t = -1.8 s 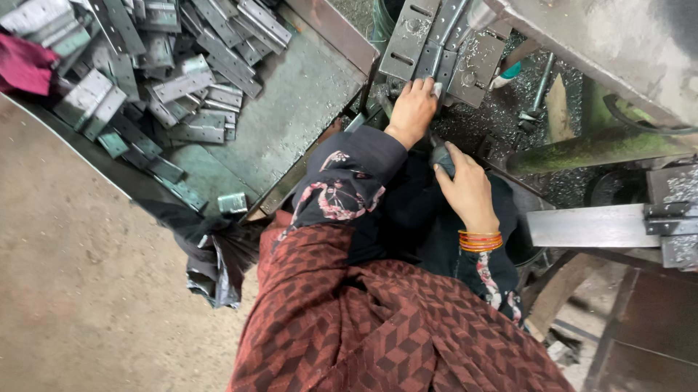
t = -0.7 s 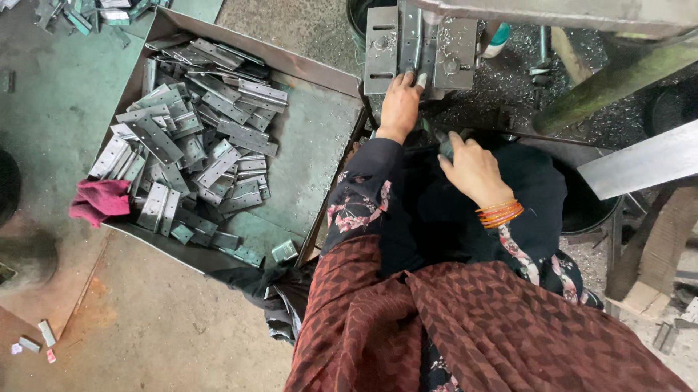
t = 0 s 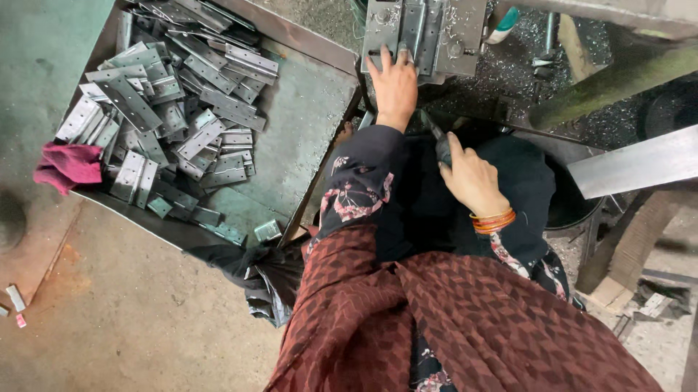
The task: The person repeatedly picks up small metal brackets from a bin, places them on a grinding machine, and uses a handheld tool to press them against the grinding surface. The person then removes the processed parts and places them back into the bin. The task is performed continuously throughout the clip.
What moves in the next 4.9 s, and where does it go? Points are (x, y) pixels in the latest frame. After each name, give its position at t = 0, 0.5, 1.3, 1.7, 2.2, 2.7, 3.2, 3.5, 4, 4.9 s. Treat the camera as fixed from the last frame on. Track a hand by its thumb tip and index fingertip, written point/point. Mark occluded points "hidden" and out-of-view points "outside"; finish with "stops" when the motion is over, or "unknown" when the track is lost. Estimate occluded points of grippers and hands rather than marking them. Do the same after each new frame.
steel hinge with holes: (420, 38) (418, 35) (421, 15) (427, 17) (421, 11) (417, 8) (415, 42) (415, 39) (433, 62) (425, 33)
left hand: (411, 73)/(407, 65) (412, 68)/(408, 57) (413, 63)/(412, 46) (415, 60)/(413, 44) (411, 43)/(412, 19) (415, 40)/(406, 21) (402, 87)/(404, 63) (406, 76)/(404, 64) (407, 50)/(406, 48) (420, 83)/(415, 58)
right hand: (443, 170)/(454, 136) (440, 188)/(451, 148) (440, 164)/(448, 128) (435, 185)/(447, 150) (438, 181)/(443, 145) (438, 183)/(442, 147) (438, 164)/(443, 127) (434, 164)/(442, 128) (459, 79)/(474, 50) (435, 143)/(448, 115)

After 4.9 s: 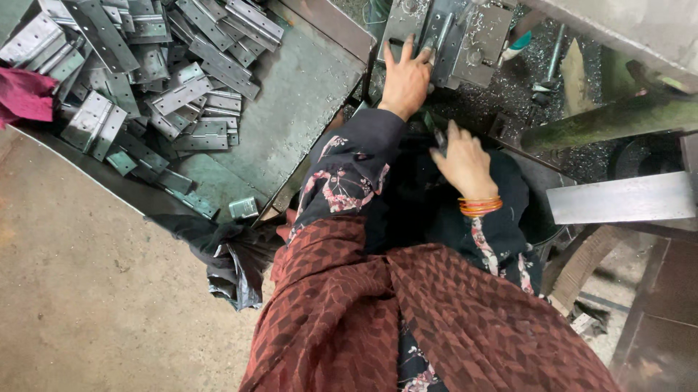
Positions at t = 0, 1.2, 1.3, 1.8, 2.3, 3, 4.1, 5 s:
metal lever handle: (438, 135) (430, 137) (428, 138) (425, 149) (423, 149) (423, 147) (429, 138) (420, 134)
steel hinge with holes: (442, 39) (436, 26) (438, 26) (441, 26) (441, 20) (439, 18) hidden hidden
steel hinge with holes: (202, 136) (202, 136) (202, 136) (202, 136) (202, 136) (202, 136) (202, 136) (218, 130)
left hand: (427, 88)/(426, 62) (425, 55)/(426, 42) (430, 53)/(430, 40) (437, 63)/(428, 37) (432, 49)/(430, 24) (430, 47)/(429, 27) (343, 51)/(336, 50) (255, 127)/(235, 124)
right hand: (432, 151)/(449, 127) (425, 161)/(441, 136) (426, 162)/(442, 136) (420, 171)/(435, 147) (417, 175)/(431, 151) (419, 171)/(433, 146) (426, 157)/(443, 136) (419, 153)/(432, 131)

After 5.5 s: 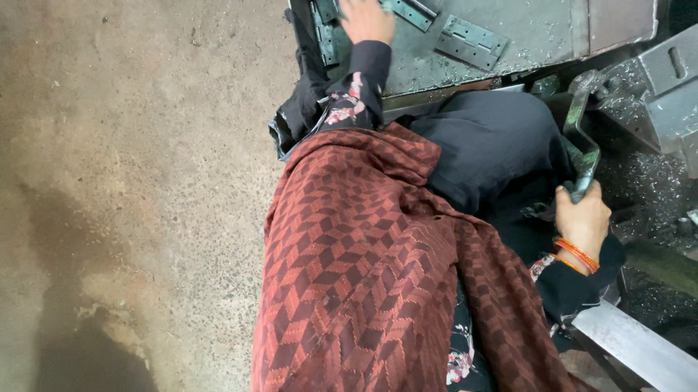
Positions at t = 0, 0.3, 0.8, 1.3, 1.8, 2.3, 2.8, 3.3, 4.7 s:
metal lever handle: (586, 174) (583, 175) (585, 176) (589, 176) (587, 174) (587, 179) (592, 182) (593, 183) (554, 187)
steel hinge with holes: (326, 33) (349, 39) (380, 48) (383, 46) (414, 61) (534, 21) outside outside outside
left hand: (385, 14)/outside (362, 7)/outside (455, 39)/(441, 16) (396, 34)/(400, 20) (403, 38)/(410, 7) (520, 16)/outside (666, 115)/outside (627, 131)/(644, 116) (656, 113)/(666, 101)
right hand: (562, 187)/(587, 182) (561, 188)/(589, 181) (561, 188)/(592, 181) (560, 188)/(596, 181) (560, 188)/(594, 180) (556, 191)/(588, 186) (556, 194)/(593, 185) (563, 192)/(597, 183) (524, 194)/(558, 189)

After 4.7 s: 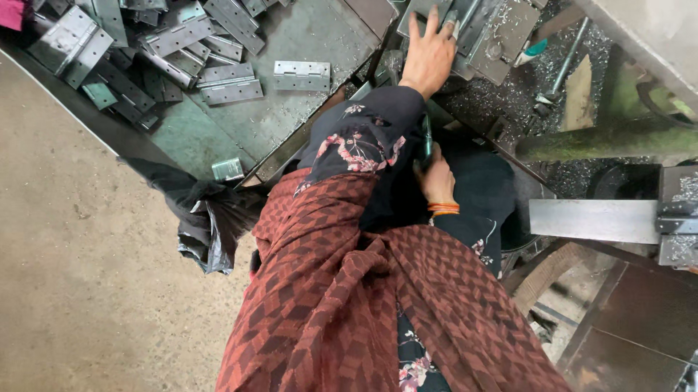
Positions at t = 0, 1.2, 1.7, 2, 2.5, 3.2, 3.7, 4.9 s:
metal lever handle: (428, 146) (425, 151) (433, 139) (420, 150) (437, 128) (442, 143) (443, 144) (437, 134)
steel hinge with holes: (466, 22) (473, 25) (466, 21) (470, 19) (464, 27) (457, 54) (480, 60) (469, 25)
left hand: (447, 52)/(449, 40) (453, 51)/(456, 29) (451, 45)/(452, 25) (457, 37)/(457, 16) (451, 57)/(442, 44) (443, 58)/(449, 44) (443, 46)/(438, 18) (447, 59)/(446, 48)
right hand: (415, 164)/(435, 143) (411, 168)/(430, 148) (426, 156)/(444, 135) (406, 169)/(427, 149) (429, 148)/(447, 127) (449, 130)/(463, 111) (502, 83)/(515, 71) (427, 156)/(445, 133)

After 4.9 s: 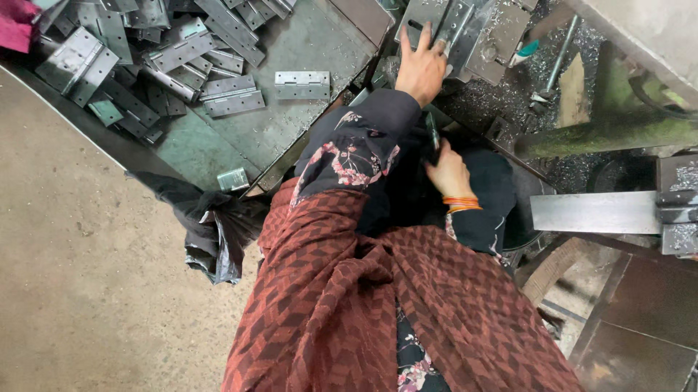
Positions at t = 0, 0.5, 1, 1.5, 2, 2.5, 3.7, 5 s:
metal lever handle: (434, 138) (429, 141) (424, 149) (433, 143) (434, 139) (425, 152) (430, 134) (430, 142)
steel hinge with holes: (302, 85) (302, 85) (302, 85) (302, 85) (302, 85) (302, 85) (296, 99) (455, 40)
left hand: (439, 65)/(438, 55) (447, 53)/(445, 33) (445, 53)/(445, 36) (449, 49)/(448, 38) (449, 52)/(449, 24) (451, 43)/(448, 21) (294, 108)/(279, 78) (437, 83)/(443, 76)
right hand: (426, 161)/(443, 137) (422, 163)/(438, 143) (413, 169)/(432, 148) (427, 159)/(442, 140) (424, 159)/(439, 137) (414, 172)/(432, 152) (422, 155)/(439, 132) (420, 168)/(439, 141)

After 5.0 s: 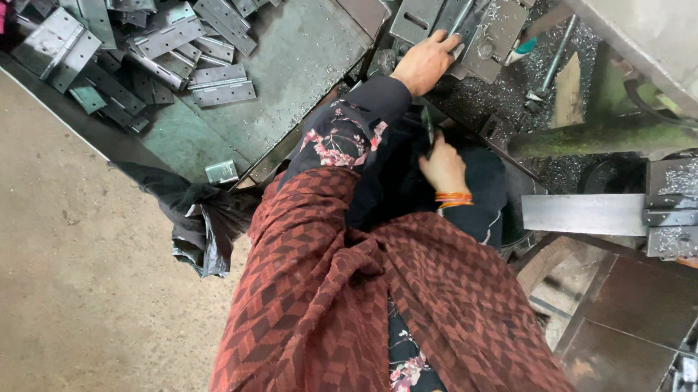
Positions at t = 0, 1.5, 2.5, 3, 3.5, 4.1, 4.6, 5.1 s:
metal lever handle: (430, 131) (429, 132) (433, 127) (432, 140) (432, 140) (441, 134) (444, 134) (446, 143)
steel hinge with holes: (460, 24) (451, 25) (471, 18) (505, 11) (500, 11) (499, 19) (490, 46) (499, 52)
left hand: (439, 69)/(445, 63) (443, 44)/(444, 33) (445, 45)/(448, 30) (455, 43)/(459, 22) (453, 38)/(462, 10) (455, 49)/(451, 35) (439, 71)/(442, 60) (459, 38)/(458, 28)
right hand: (419, 157)/(439, 130) (416, 154)/(433, 135) (424, 151)/(442, 129) (418, 165)/(438, 144) (418, 168)/(438, 145) (430, 158)/(447, 139) (432, 153)/(453, 131) (491, 89)/(507, 73)

